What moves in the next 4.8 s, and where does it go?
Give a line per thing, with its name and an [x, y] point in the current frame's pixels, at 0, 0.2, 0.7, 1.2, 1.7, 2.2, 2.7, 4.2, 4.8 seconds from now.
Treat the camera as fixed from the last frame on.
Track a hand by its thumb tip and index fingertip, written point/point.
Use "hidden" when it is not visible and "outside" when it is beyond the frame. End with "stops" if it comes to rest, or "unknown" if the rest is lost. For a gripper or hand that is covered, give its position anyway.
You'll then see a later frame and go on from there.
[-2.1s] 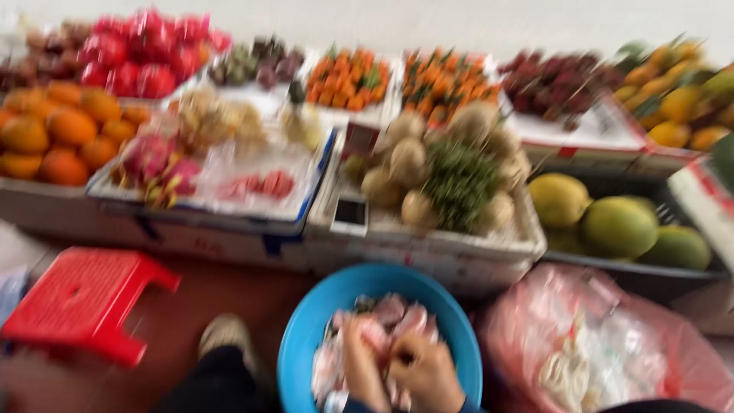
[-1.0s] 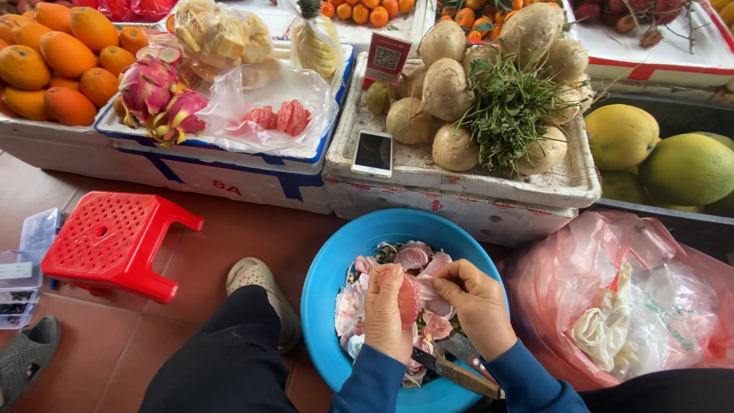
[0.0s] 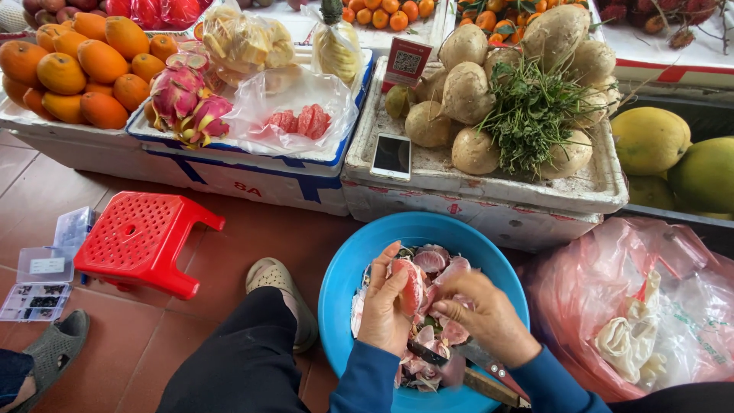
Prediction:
peeled pink pomelo segment: [409, 287] [420, 291] [406, 283] [400, 276] [433, 278] [437, 280] [447, 287] [441, 299] [440, 299]
left hand: [402, 268]/[399, 246] [418, 275]/[412, 247] [402, 268]/[396, 246] [393, 268]/[381, 257] [437, 287]/[424, 268] [446, 288]/[428, 271] [446, 290]/[443, 264] [437, 281]/[448, 279] [429, 281]/[451, 284]
right hand: [437, 307]/[437, 301] [437, 296]/[433, 267] [437, 305]/[446, 310] [446, 329]/[425, 287] [454, 283]/[454, 279] [460, 279]/[458, 276] [464, 279]/[464, 275] [448, 286]/[450, 290] [455, 284]/[466, 294]

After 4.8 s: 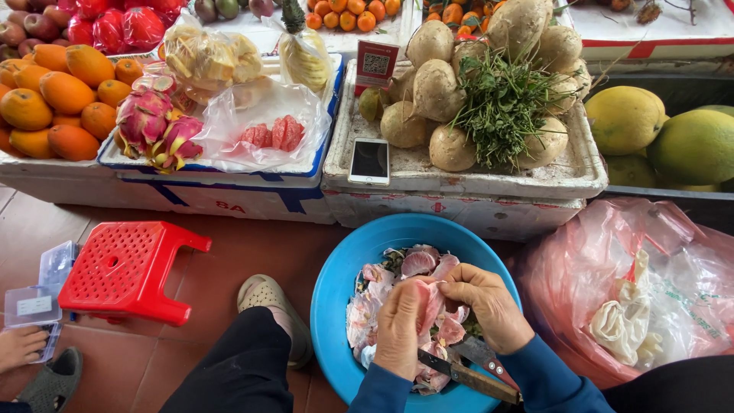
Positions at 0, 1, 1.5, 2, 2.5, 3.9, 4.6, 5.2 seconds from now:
peeled pink pomelo segment: [427, 303] [399, 304] [396, 294] [412, 305] [408, 308] [400, 303] [401, 299] [403, 295]
left hand: [412, 288]/[436, 287] [390, 278]/[405, 280] [380, 280]/[396, 264] [404, 281]/[406, 286] [398, 281]/[405, 284] [390, 280]/[390, 280] [386, 271]/[392, 279] [390, 282]/[391, 282]
right hand: [441, 286]/[453, 295] [470, 277]/[479, 284] [414, 299]/[417, 294] [419, 299]/[419, 301] [426, 306]/[425, 306] [406, 313]/[415, 308] [415, 302]/[421, 308] [411, 309]/[425, 318]

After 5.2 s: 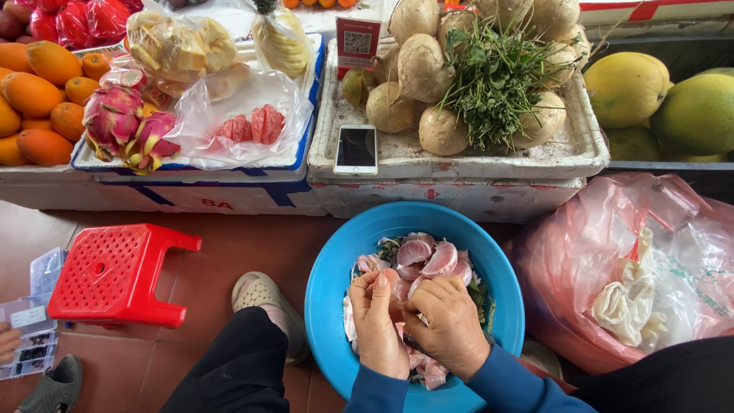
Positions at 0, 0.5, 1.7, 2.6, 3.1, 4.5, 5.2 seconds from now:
peeled pink pomelo segment: [393, 293] [391, 294] [389, 300] [388, 297] [384, 300] [356, 302] [363, 305]
knife with brown wooden handle: [450, 361] [450, 361] [450, 361] [450, 361] [450, 361] [398, 342] [397, 344]
left hand: [379, 279]/[380, 279] [374, 277]/[377, 271] [379, 279]/[380, 274] [375, 280]/[378, 277] [358, 273]/[381, 268] [312, 288]/[349, 280] [322, 290]/[364, 303]
right hand: [402, 306]/[417, 315] [405, 305]/[410, 308] [398, 322]/[405, 322] [396, 304]/[393, 296] [409, 296]/[409, 295] [398, 369]/[385, 311] [393, 369]/[383, 315]

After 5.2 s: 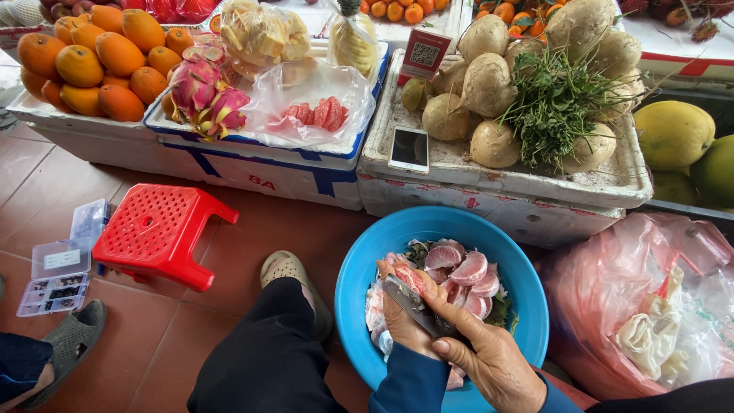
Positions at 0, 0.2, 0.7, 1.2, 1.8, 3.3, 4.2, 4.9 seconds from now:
peeled pink pomelo segment: [414, 281] [415, 282] [418, 287] [416, 288] [429, 281] [438, 290] [448, 305] [448, 312]
knife with brown wooden handle: [436, 326] [436, 327] [454, 330] [442, 336] [439, 327] [458, 338] [467, 337] [466, 341]
left hand: [377, 262]/[414, 279] [380, 261]/[407, 272] [375, 261]/[411, 264] [368, 269]/[404, 273] [408, 267]/[432, 276] [428, 276]/[455, 293] [429, 268]/[456, 289] [429, 283]/[457, 299]
right hand: [437, 342]/[429, 295] [439, 345]/[432, 299] [467, 356]/[450, 302] [449, 352]/[437, 298] [440, 345]/[437, 294] [463, 356]/[450, 297] [486, 354]/[454, 298] [484, 360]/[463, 294]

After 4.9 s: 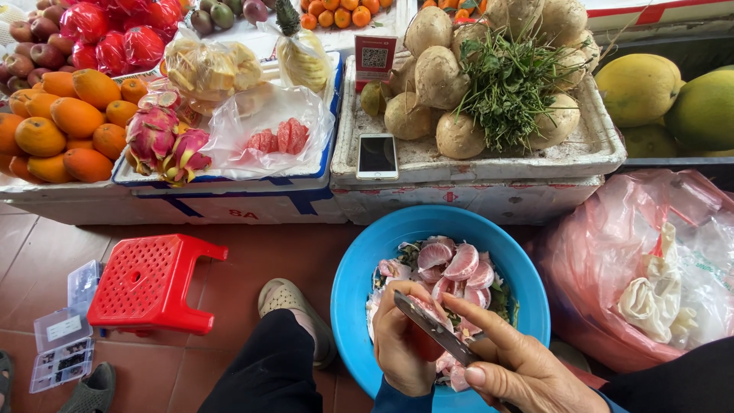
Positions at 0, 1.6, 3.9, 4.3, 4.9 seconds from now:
peeled pink pomelo segment: [425, 327] [416, 310] [277, 141] stops
knife with brown wooden handle: [456, 348] hidden hidden hidden [473, 357]
left hand: [401, 301]/[434, 311] [396, 288]/[414, 287] unknown
right hand: [470, 371]/[442, 302] [464, 338]/[454, 330] [266, 136]/[276, 128] [330, 116]/[329, 106] [506, 365]/[462, 337]

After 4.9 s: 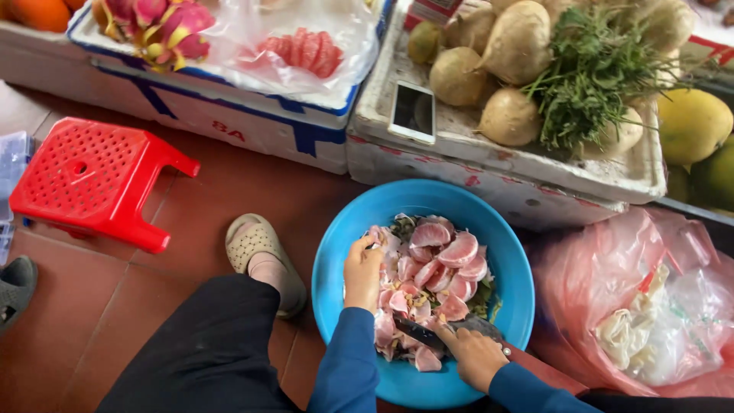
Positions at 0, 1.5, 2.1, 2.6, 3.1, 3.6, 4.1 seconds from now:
knife with brown wooden handle: [438, 342] [569, 258] [520, 333] [468, 318] [466, 325] [474, 313] [526, 315]
pomelo segment with pale membrane: [381, 244] [409, 262] [451, 257] [448, 261] [451, 268] [456, 272] [476, 287]
left hand: [378, 251]/[377, 237] [403, 262]/[399, 265] [436, 232]/[449, 242] [426, 238]/[441, 246] [431, 237]/[439, 258] [454, 241]/[445, 278] [467, 252]/[488, 271]
right hand: [469, 357]/[432, 321] [561, 277]/[570, 226] [523, 326]/[491, 264] [472, 332]/[451, 286] [473, 343]/[453, 282] [467, 333]/[473, 266] [526, 302]/[500, 267]

